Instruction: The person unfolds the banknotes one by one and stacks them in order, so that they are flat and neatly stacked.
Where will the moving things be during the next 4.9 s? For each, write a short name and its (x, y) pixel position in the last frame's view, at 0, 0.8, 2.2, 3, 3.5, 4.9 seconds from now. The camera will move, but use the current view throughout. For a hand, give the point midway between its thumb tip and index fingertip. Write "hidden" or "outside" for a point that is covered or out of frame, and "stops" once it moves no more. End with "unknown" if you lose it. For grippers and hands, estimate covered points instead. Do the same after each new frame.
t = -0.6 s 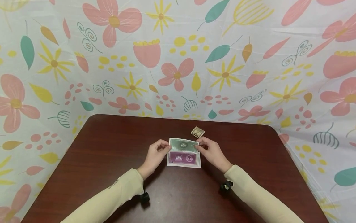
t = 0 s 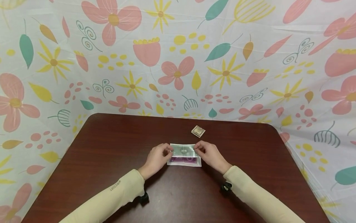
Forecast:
small tan banknote: (198, 131) (198, 131) (198, 131) (197, 132) (197, 132) (194, 145)
right hand: (200, 150) (200, 155) (208, 131) (208, 132) (207, 129) (204, 141)

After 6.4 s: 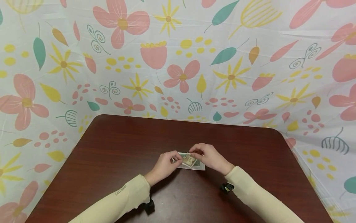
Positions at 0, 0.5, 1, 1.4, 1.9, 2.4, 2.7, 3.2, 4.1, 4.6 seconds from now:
small tan banknote: (189, 161) (186, 153) (186, 153) (187, 154) (189, 155) (188, 160) (189, 156) (191, 155) (187, 155) (187, 156)
left hand: (188, 161) (185, 157) (186, 157) (186, 158) (186, 154) (187, 150) (184, 153) (180, 150) (181, 151) (183, 154)
right hand: (196, 154) (198, 151) (197, 153) (197, 151) (201, 152) (200, 155) (204, 153) stops

